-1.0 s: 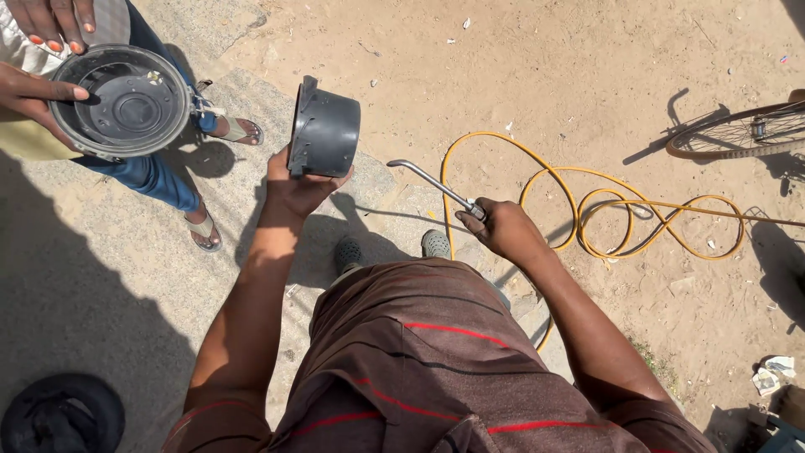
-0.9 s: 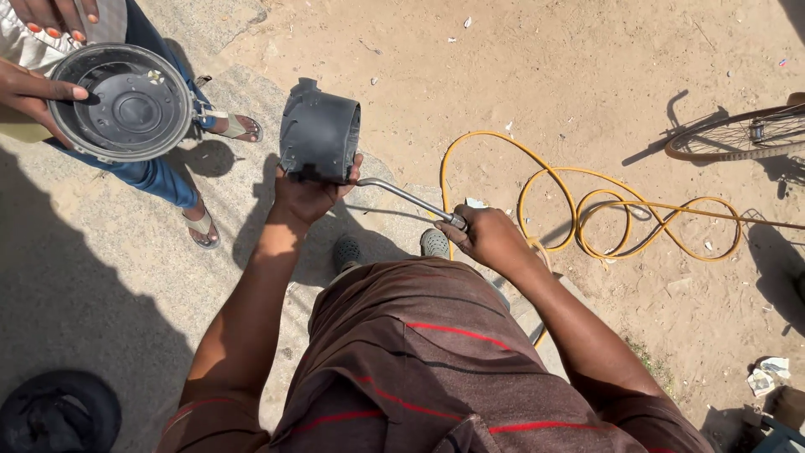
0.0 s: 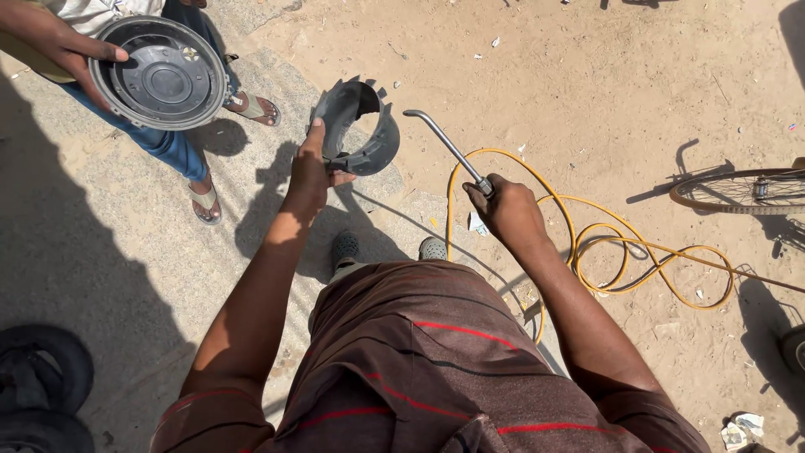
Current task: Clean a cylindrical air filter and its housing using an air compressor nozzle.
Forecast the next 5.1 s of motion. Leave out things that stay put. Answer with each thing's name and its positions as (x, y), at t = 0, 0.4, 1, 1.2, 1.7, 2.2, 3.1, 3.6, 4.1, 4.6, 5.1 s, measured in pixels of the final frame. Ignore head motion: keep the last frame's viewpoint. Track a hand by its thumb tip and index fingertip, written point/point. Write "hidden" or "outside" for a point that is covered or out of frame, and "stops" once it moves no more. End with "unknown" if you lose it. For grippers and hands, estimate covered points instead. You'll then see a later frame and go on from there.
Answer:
black finned cylindrical filter sleeve: (356, 126) (392, 155) (329, 58) (343, 46) outside stops
round black filter housing cover: (160, 73) (160, 73) (160, 73) (160, 73) (280, 107) (358, 96) (359, 81) (379, 86) (374, 107) (374, 122) (382, 102)
metal air nozzle with yellow hose: (462, 159) (436, 144) (447, 127) (446, 130) (443, 127) (428, 141) (430, 138) (422, 117) (409, 137) (418, 141) (410, 174)
left hand: (315, 122)/(324, 130) (363, 140)/(331, 113) (284, 54)/(253, 61) (298, 41)/(264, 49) (319, 121)/(325, 129) (357, 131)/(322, 110) (326, 90)/(324, 82) (342, 70)/(349, 90) (355, 100)/(344, 79) (353, 107)/(349, 90) (359, 84)/(360, 74)
right hand: (461, 194)/(482, 197) (447, 167)/(472, 173) (463, 156)/(472, 184) (462, 160)/(472, 184) (459, 157)/(469, 180) (448, 174)/(456, 177) (438, 170)/(453, 177) (435, 146)/(450, 157) (428, 162)/(444, 169) (426, 173)/(438, 180) (424, 197)/(438, 202)

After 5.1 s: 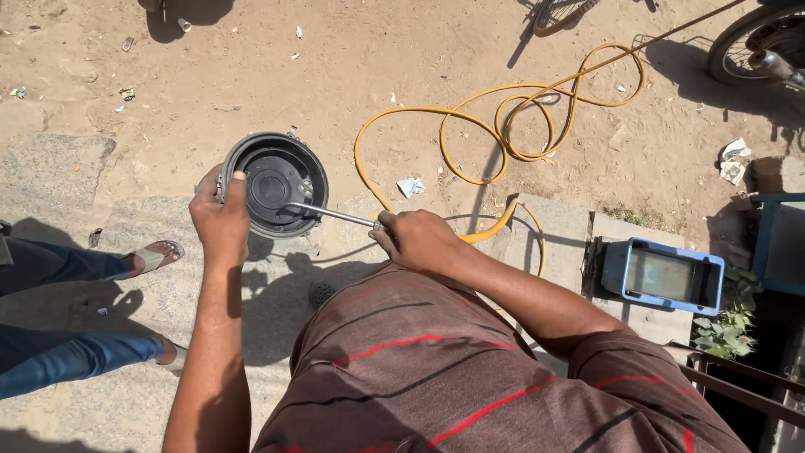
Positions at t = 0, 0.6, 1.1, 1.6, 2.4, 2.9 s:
round black filter housing cover: (274, 184) (280, 182) (287, 184) (277, 170) (283, 168) (278, 147)
metal air nozzle with yellow hose: (347, 218) (348, 199) (357, 160) (346, 203) (322, 181) (372, 150)
left hand: (242, 177)/(235, 165) (236, 170)/(237, 158) (238, 171)/(237, 160) (239, 160)/(240, 148) (251, 161)/(234, 144) (240, 140)/(228, 130)
right hand: (374, 227)/(387, 219) (376, 219)/(388, 212) (373, 198)/(387, 200) (379, 218)/(393, 215) (357, 197)/(375, 193) (391, 184)/(410, 189)

